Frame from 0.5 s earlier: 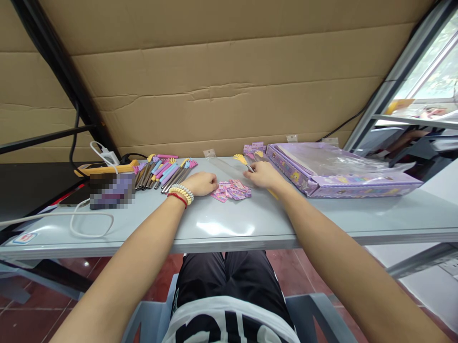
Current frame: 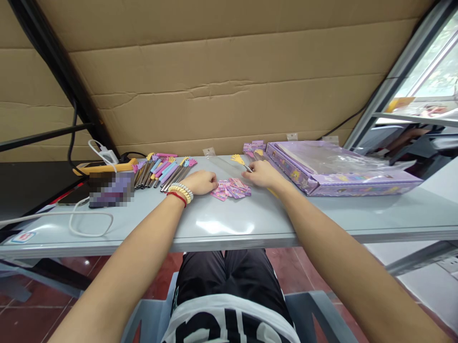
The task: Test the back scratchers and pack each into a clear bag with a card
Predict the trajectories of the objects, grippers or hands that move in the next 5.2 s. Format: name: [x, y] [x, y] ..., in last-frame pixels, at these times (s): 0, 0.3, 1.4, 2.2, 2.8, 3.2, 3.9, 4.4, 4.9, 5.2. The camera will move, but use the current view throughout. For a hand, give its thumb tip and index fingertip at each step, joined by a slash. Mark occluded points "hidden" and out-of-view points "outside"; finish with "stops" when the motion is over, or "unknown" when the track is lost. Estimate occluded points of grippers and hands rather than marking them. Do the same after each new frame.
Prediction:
yellow back scratcher with yellow handle: [253, 173] [258, 175] [258, 166] [247, 166] [243, 166] [244, 163] [243, 165] [237, 166] [219, 158] [217, 155]
clear plastic bag: [229, 168] [229, 168] [228, 152] [182, 125] [167, 129] [164, 135] [176, 132] [184, 137] [175, 140] [179, 137]
left hand: [217, 185]/[214, 187] [217, 185]/[214, 187] [217, 184]/[214, 187] [218, 156]/[217, 161] [207, 146]/[206, 153] [202, 143]/[205, 152] [218, 149]/[220, 157] [232, 159]/[229, 164] [214, 149]/[211, 155] [223, 158]/[219, 163]
right hand: [244, 174]/[250, 178] [245, 181]/[252, 180] [251, 167]/[251, 169] [236, 165]/[245, 172] [237, 165]/[242, 173] [238, 162]/[243, 170] [236, 165]/[241, 170] [232, 173]/[233, 158] [237, 172]/[237, 169] [234, 170]/[235, 160]

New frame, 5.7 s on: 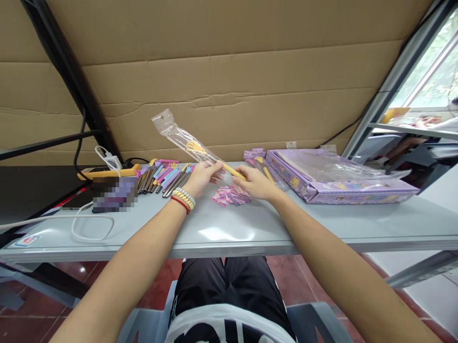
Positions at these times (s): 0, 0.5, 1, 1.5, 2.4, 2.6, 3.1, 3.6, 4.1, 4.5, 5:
yellow back scratcher with yellow handle: [217, 161] [216, 161] [219, 157] [220, 165] [229, 155] [237, 159] [250, 161] [255, 162] [257, 163] [253, 162] [252, 159]
clear plastic bag: [193, 148] [205, 151] [212, 142] [216, 156] [229, 155] [236, 159] [250, 161] [256, 161] [258, 162] [255, 159] [255, 153]
left hand: [225, 162]/[223, 168] [220, 161]/[220, 167] [232, 171]/[229, 176] [231, 172]/[226, 180] [236, 178]/[230, 186] [238, 180]/[230, 188] [239, 183]/[237, 185] [225, 171]/[231, 165] [233, 193]/[238, 182] [239, 189]/[235, 189] [242, 187]/[238, 177]
right hand: [232, 180]/[232, 178] [231, 190]/[227, 178] [230, 197]/[225, 176] [231, 197]/[227, 166] [229, 185]/[238, 175] [238, 166]/[246, 158] [245, 161]/[250, 157] [244, 165]/[248, 168] [249, 164]/[252, 164] [242, 170]/[247, 165] [240, 172]/[244, 168]

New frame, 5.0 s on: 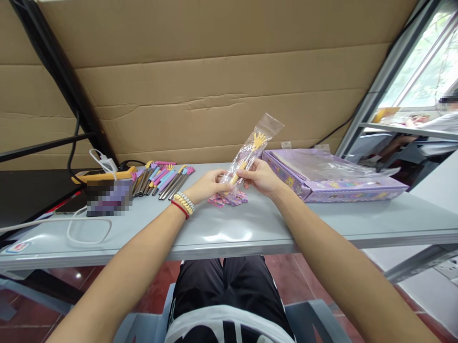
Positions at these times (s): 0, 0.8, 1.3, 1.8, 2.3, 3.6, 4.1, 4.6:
yellow back scratcher with yellow handle: [247, 160] [240, 155] [219, 153] [219, 163] [220, 163] [225, 165] [230, 170] [231, 172]
clear plastic bag: [250, 153] [247, 143] [224, 146] [225, 156] [226, 156] [232, 159] [237, 167] [242, 167]
small pink card: hidden hidden hidden hidden [235, 190] [254, 161] [263, 156] [274, 149]
left hand: [238, 188]/[234, 177] [229, 178]/[226, 184] [204, 172]/[208, 169] [205, 178]/[209, 178] [205, 178]/[208, 180] [206, 178]/[210, 180] [209, 181]/[215, 181] [210, 182]/[214, 184]
right hand: [235, 173]/[240, 168] [233, 169]/[236, 166] [233, 186]/[241, 189] [227, 192]/[242, 195] [231, 192]/[241, 194] [252, 166]/[254, 168] [260, 164]/[262, 167] [272, 158]/[275, 161]

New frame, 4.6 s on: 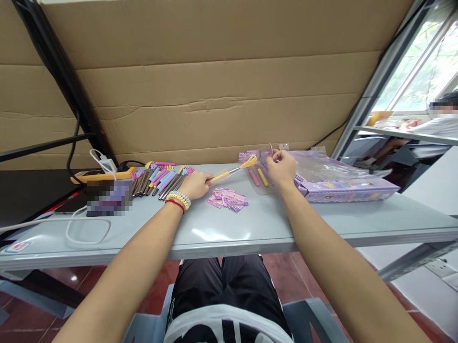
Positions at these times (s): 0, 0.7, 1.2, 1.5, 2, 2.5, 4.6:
small pink card: [272, 151] [278, 152] [278, 154] [278, 156] [274, 158] [267, 157] [268, 160]
right hand: [270, 159]/[273, 162] [278, 158]/[278, 153] [275, 160]/[278, 156] [275, 162]/[278, 157] [270, 162]/[277, 160] [262, 164]/[268, 159] [267, 163]/[265, 163]

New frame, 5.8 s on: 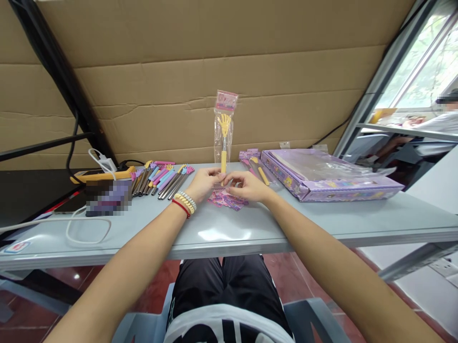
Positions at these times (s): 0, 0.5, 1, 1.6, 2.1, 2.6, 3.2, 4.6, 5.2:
yellow back scratcher with yellow handle: [224, 149] [220, 157] [225, 158] [264, 170] stops
clear plastic bag: [224, 138] [218, 151] [220, 152] [262, 168] stops
small pink card: [227, 100] [210, 122] [204, 123] [256, 152] stops
left hand: [231, 176]/[228, 177] [234, 177]/[228, 185] [235, 176]/[238, 178] [222, 176]/[222, 175] [223, 180]/[222, 180] [212, 181]/[213, 181] [214, 189]/[215, 190] [200, 178]/[200, 175] [203, 186]/[210, 186]
right hand: [228, 191]/[225, 188] [225, 186]/[237, 188] [233, 179]/[245, 182] [263, 173]/[269, 174] [262, 173]/[269, 171] [256, 167]/[256, 167] [234, 189]/[241, 191] [236, 190]/[241, 191] [254, 181]/[253, 179]

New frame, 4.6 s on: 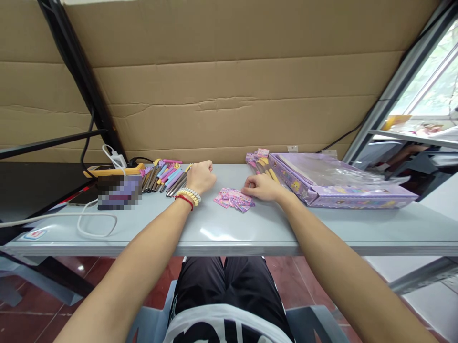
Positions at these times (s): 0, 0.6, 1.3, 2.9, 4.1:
yellow back scratcher with bare metal shaft: hidden hidden hidden [183, 175] [243, 172]
left hand: [208, 177]/[208, 174] [210, 185]/[216, 186] [218, 188]/[220, 190] [192, 174]/[182, 174] [228, 177]/[231, 181]
right hand: [243, 191]/[247, 192] [262, 183]/[260, 182] [244, 192]/[246, 192] [244, 193]/[247, 194] [243, 172]/[236, 173]

